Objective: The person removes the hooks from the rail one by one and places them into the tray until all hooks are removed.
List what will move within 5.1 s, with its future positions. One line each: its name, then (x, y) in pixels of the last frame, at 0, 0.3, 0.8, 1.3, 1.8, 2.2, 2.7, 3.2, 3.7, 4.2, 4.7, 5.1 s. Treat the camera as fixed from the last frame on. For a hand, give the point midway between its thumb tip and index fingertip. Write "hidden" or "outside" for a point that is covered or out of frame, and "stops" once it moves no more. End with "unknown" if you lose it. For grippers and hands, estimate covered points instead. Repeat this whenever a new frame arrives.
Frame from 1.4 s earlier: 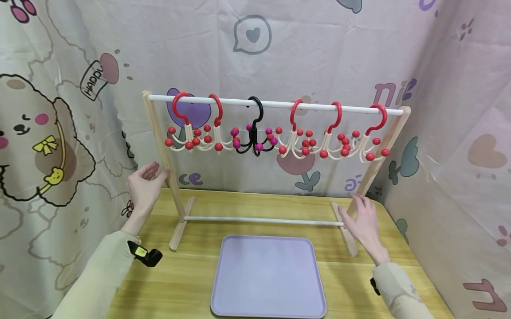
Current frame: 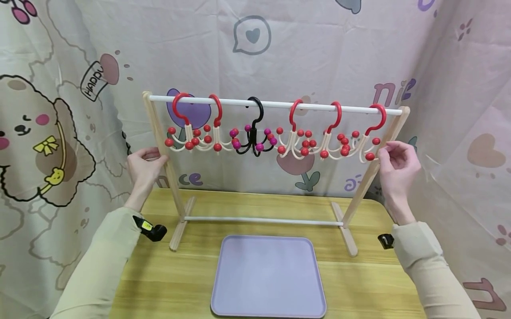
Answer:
red and cream multi-prong hook: (365, 138) (365, 138) (364, 138) (365, 138) (366, 137) (371, 133) (376, 129) (382, 141) (373, 168) (345, 192) (314, 208) (296, 215)
right hand: (384, 144) (383, 133) (378, 124) (374, 123) (377, 121) (384, 117) (391, 114) (398, 127) (387, 156) (353, 185) (319, 203) (300, 211)

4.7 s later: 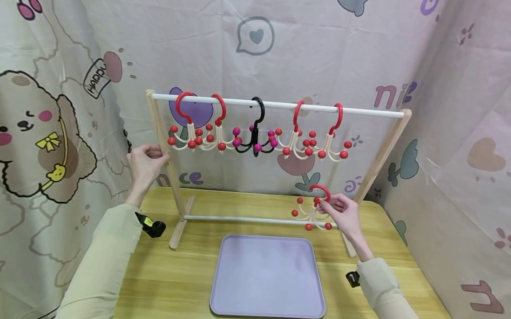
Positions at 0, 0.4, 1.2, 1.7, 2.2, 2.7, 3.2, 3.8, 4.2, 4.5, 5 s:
red and cream multi-prong hook: (315, 209) (297, 216) (268, 229) (254, 236) (243, 240) (240, 242) stops
right hand: (320, 204) (301, 211) (268, 227) (253, 234) (243, 237) (237, 240) stops

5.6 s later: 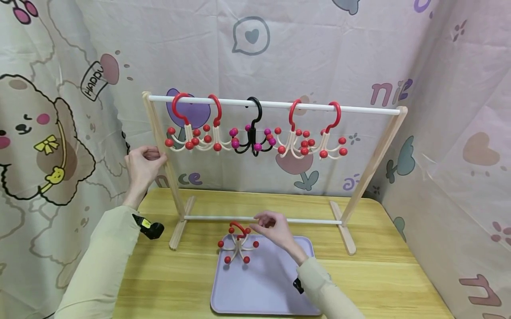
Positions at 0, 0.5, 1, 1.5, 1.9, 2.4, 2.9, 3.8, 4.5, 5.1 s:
right hand: (247, 226) (263, 204) (280, 186) (300, 170) (317, 154) (331, 131) (334, 121) (329, 124) (333, 122) (342, 119)

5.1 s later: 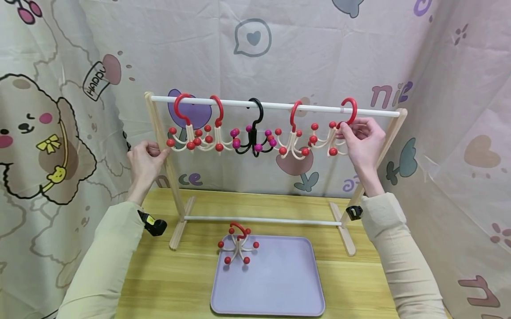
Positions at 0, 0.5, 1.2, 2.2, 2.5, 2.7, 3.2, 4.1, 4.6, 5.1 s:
red and cream multi-prong hook: (335, 132) (338, 133) (337, 154) (297, 212) (284, 223) (277, 231) (269, 240) (268, 245) stops
right hand: (343, 120) (348, 123) (346, 147) (302, 209) (286, 223) (279, 229) (271, 237) (269, 242) stops

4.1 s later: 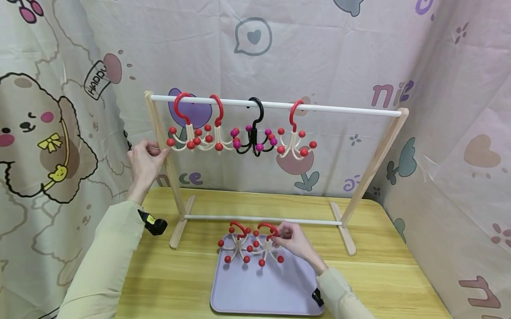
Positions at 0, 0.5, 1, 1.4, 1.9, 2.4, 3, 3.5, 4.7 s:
right hand: (269, 241) (269, 242) (269, 242) (268, 242) (268, 237) (270, 232) (279, 210) (294, 184) (294, 132)

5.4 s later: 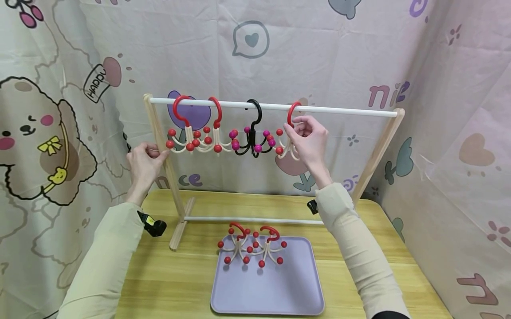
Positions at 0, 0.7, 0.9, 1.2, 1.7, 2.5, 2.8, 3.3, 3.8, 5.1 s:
red and cream multi-prong hook: (291, 136) (292, 135) (292, 134) (295, 132) (300, 125) (310, 130) (315, 137) (317, 161) (315, 182) (305, 230)
right hand: (285, 122) (285, 122) (287, 121) (291, 118) (298, 112) (314, 118) (324, 126) (327, 152) (324, 175) (312, 223)

